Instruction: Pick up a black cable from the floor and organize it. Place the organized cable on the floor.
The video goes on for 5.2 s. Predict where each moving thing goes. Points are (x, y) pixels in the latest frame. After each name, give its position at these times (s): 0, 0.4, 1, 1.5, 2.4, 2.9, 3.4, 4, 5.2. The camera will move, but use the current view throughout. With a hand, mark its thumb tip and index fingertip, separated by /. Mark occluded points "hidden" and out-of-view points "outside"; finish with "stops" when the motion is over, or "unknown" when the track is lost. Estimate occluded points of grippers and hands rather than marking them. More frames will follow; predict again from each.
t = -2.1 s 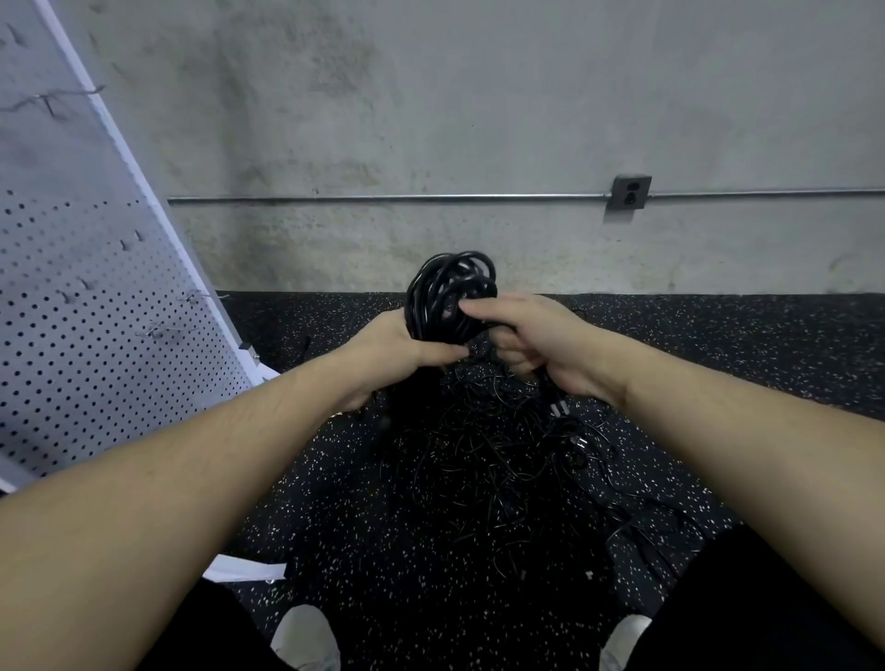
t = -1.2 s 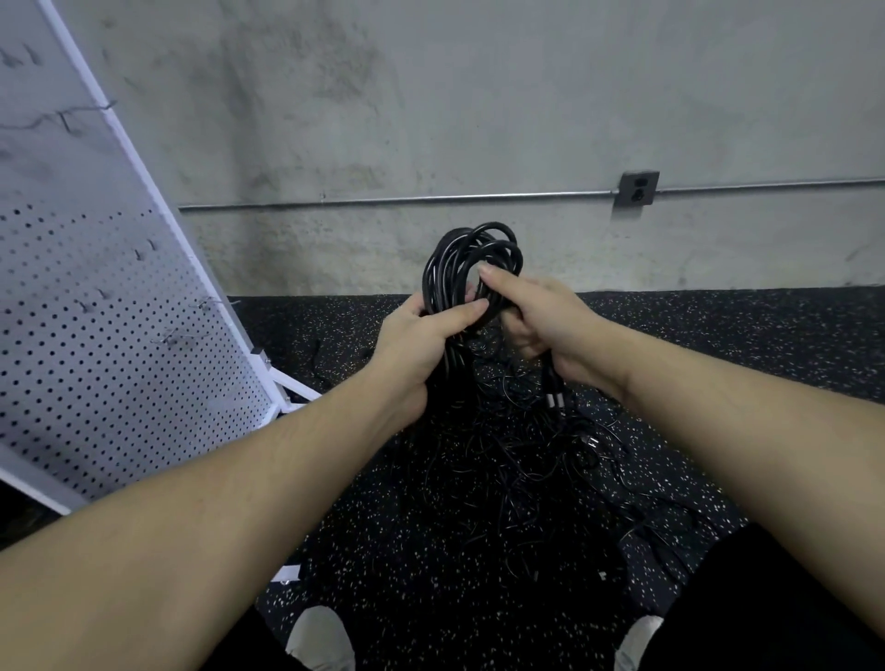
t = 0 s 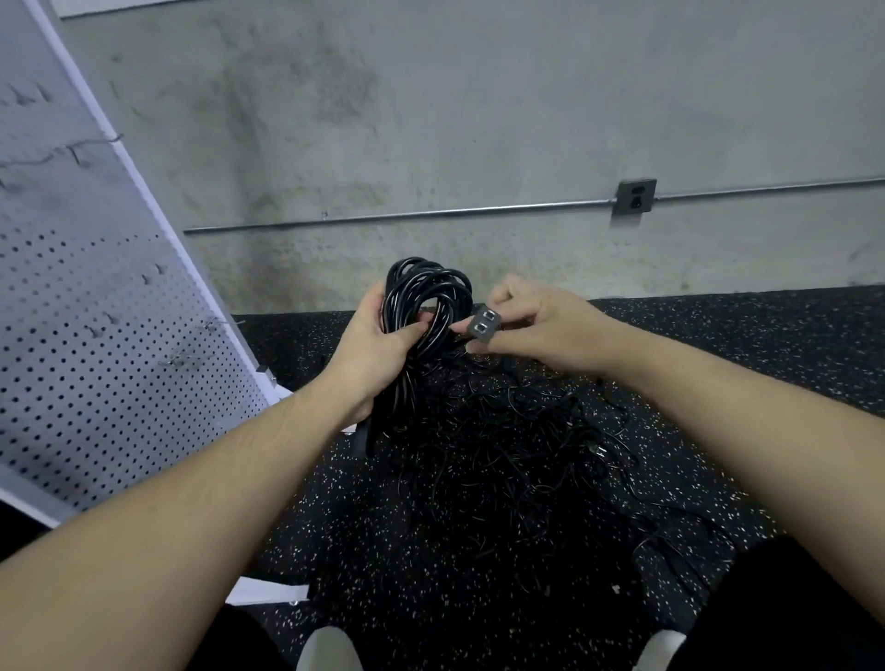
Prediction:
coiled black power cable: (415, 329) (420, 309) (447, 312) (436, 313) (449, 340) (458, 345) (459, 342) (473, 331) (396, 384)
left hand: (430, 320)/(418, 280) (428, 304)/(419, 261) (449, 330)/(456, 274) (428, 328)/(435, 273) (455, 340)/(452, 293) (466, 346)/(461, 303) (473, 352)/(470, 318) (522, 374)/(472, 300) (401, 381)/(397, 370)
right hand: (467, 350)/(453, 332) (442, 314)/(448, 362) (446, 322)/(487, 357) (449, 312)/(468, 326) (460, 314)/(457, 280) (471, 328)/(474, 303) (466, 320)/(470, 295) (474, 327)/(467, 316) (437, 320)/(421, 322)

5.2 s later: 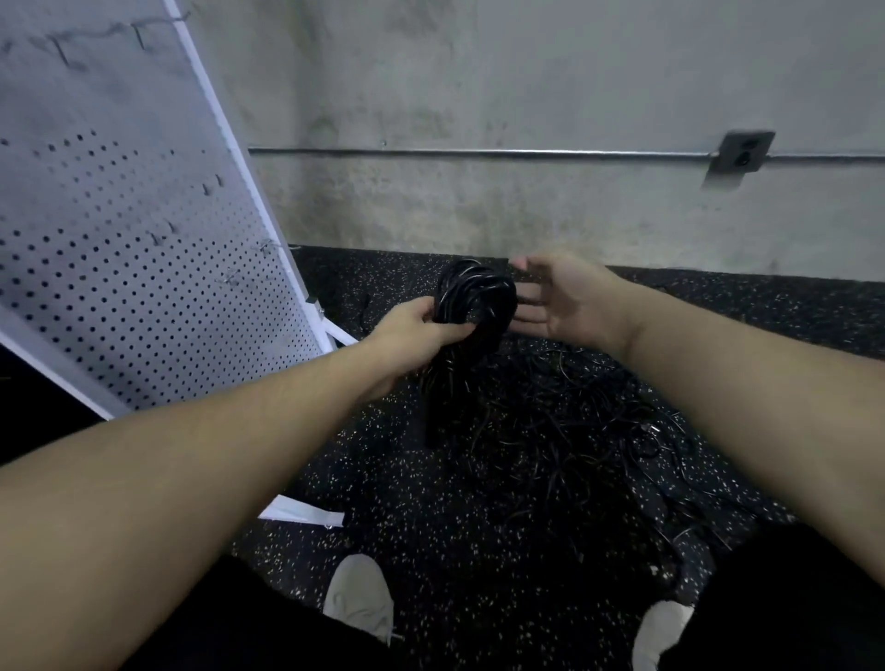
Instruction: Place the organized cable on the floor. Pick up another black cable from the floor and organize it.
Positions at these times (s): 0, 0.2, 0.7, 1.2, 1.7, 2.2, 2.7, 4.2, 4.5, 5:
coiled black power cable: (463, 332) (425, 341) (376, 395) (367, 430) stops
long loose black cable: hidden hidden hidden hidden (473, 401) (475, 393) (470, 366) (528, 297) (545, 278) (524, 307)
left hand: (472, 329)/(466, 317) (431, 352)/(428, 343) (377, 410)/(365, 392) (409, 404)/(413, 398) (446, 419)/(457, 394) (462, 400)/(471, 396) (451, 373)/(453, 376) (502, 310)/(508, 313) (504, 275)/(506, 298) (484, 298)/(496, 307)
right hand: (519, 267)/(501, 266) (483, 315)/(469, 325) (434, 393)/(434, 404) (479, 410)/(471, 412) (488, 402)/(482, 407) (485, 400)/(481, 377) (488, 367)/(496, 381) (549, 305)/(563, 326) (562, 330)/(599, 373) (554, 310)/(561, 325)

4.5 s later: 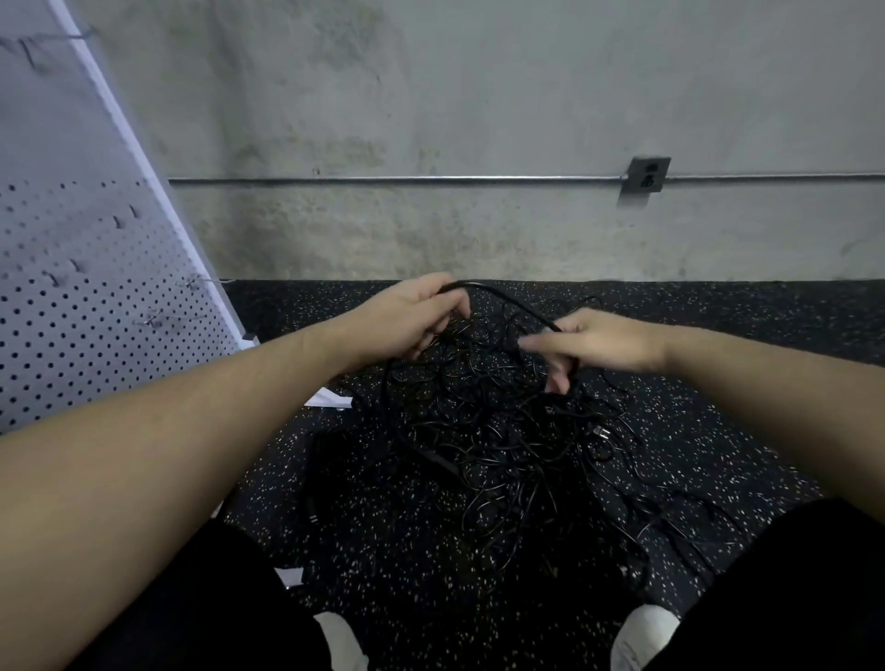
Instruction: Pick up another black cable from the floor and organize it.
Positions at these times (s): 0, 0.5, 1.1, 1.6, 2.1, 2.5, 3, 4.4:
long loose black cable: (498, 293) (481, 324) (472, 308) (455, 300) (442, 321) (460, 307) (457, 339) (470, 314)
left hand: (458, 293)/(462, 316) (440, 317)/(452, 326) (411, 313)/(415, 342) (421, 276)/(402, 312) (415, 325)/(417, 291) (420, 293)/(368, 312) (463, 356)/(460, 363) (418, 315)/(419, 323)
right hand: (520, 343)/(558, 382) (510, 324)/(518, 338) (539, 330)/(538, 354) (461, 346)/(489, 374) (466, 321)/(491, 353) (484, 371)/(506, 395) (457, 340)/(483, 357) (516, 308)/(516, 338)

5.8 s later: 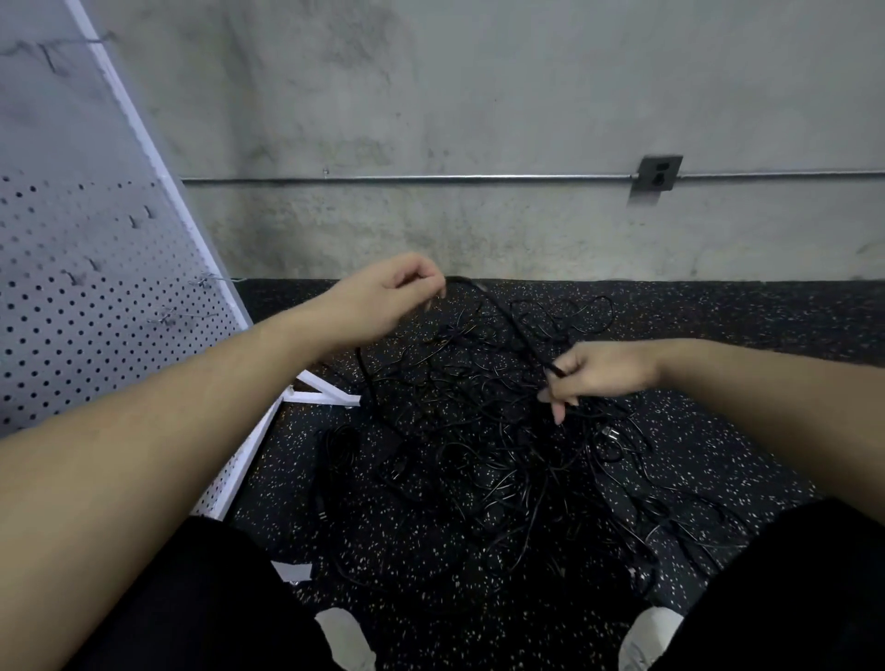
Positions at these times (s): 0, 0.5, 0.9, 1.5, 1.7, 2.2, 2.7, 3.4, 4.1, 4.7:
long loose black cable: (501, 307) (473, 344) (474, 322) (459, 340) (464, 337) (476, 343) (471, 333) (474, 349) (508, 345) (470, 346)
left hand: (440, 284)/(442, 302) (453, 298)/(448, 342) (480, 295)/(416, 325) (414, 329)/(402, 369) (485, 291)/(482, 339) (448, 288)/(385, 309) (476, 281)/(487, 340) (442, 320)/(376, 328) (495, 325)/(454, 343) (437, 349)/(444, 365)
right hand: (539, 395)/(569, 417) (499, 318)/(525, 336) (473, 342)/(499, 382) (511, 312)/(552, 333) (470, 321)/(502, 337) (537, 372)/(569, 399) (480, 306)/(495, 339) (525, 366)/(537, 384) (496, 401)/(535, 404) (504, 294)/(556, 320)

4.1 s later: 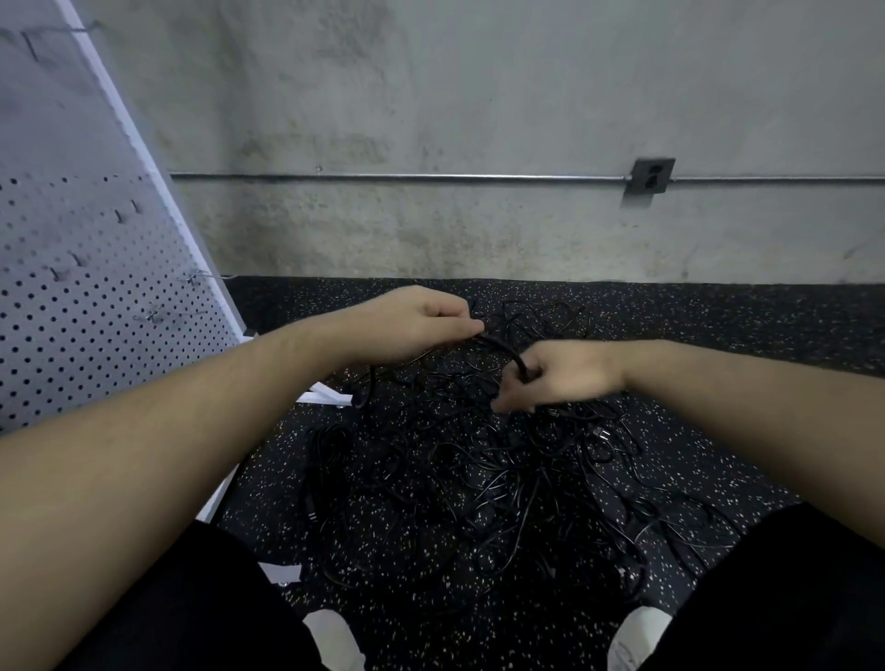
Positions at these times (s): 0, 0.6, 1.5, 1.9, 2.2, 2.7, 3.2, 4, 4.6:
long loose black cable: (501, 346) (463, 347) (465, 354) (472, 300) (474, 325) (473, 326) (485, 331) (485, 341) (465, 314)
left hand: (487, 326)/(446, 344) (429, 349)/(436, 365) (421, 369)/(423, 362) (477, 303)/(463, 330) (419, 292)/(390, 323) (476, 340)/(484, 337) (432, 295)/(411, 322) (466, 332)/(458, 348) (462, 340)/(452, 346)
right hand: (488, 402)/(528, 405) (497, 295)/(549, 322) (507, 326)/(547, 341) (477, 298)/(500, 358) (537, 374)/(553, 397) (477, 325)/(492, 345) (546, 374)/(554, 394) (500, 390)/(524, 379) (480, 315)/(474, 327)

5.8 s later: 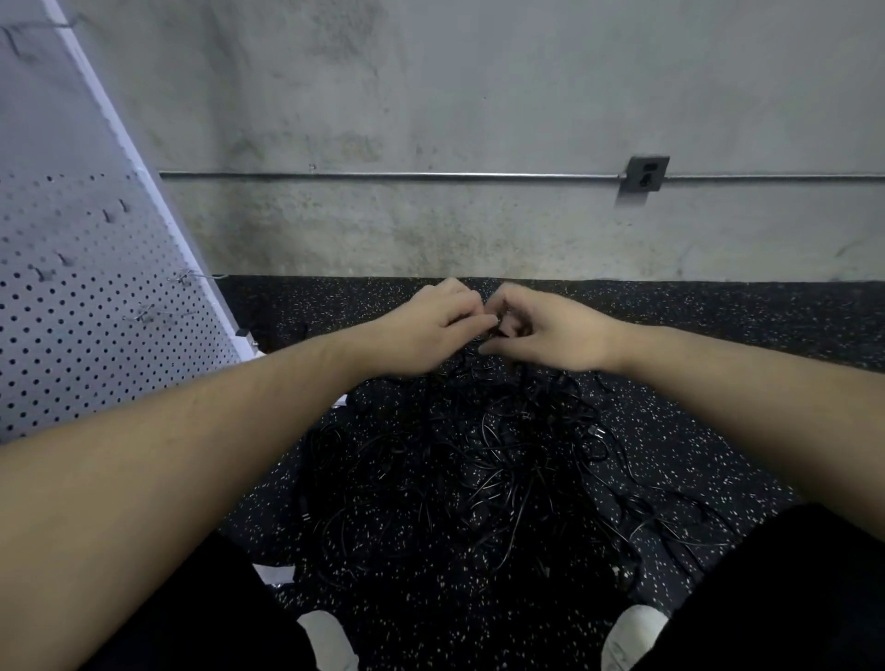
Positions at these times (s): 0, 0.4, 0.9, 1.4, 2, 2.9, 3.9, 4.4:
long loose black cable: (492, 327) (485, 328) (495, 334) (503, 315) (481, 305) (478, 330) (462, 320) (477, 337)
left hand: (488, 322)/(466, 340) (439, 305)/(410, 337) (490, 333)/(471, 345) (479, 293)/(491, 323) (475, 333)/(472, 318) (457, 348)/(449, 361) (440, 351)/(445, 342) (485, 292)/(412, 311)
right hand: (479, 350)/(488, 332) (544, 364)/(537, 373) (493, 355)/(499, 333) (504, 363)/(527, 367) (486, 306)/(488, 320) (494, 325)/(512, 322) (494, 320)/(473, 311) (500, 385)/(500, 394)

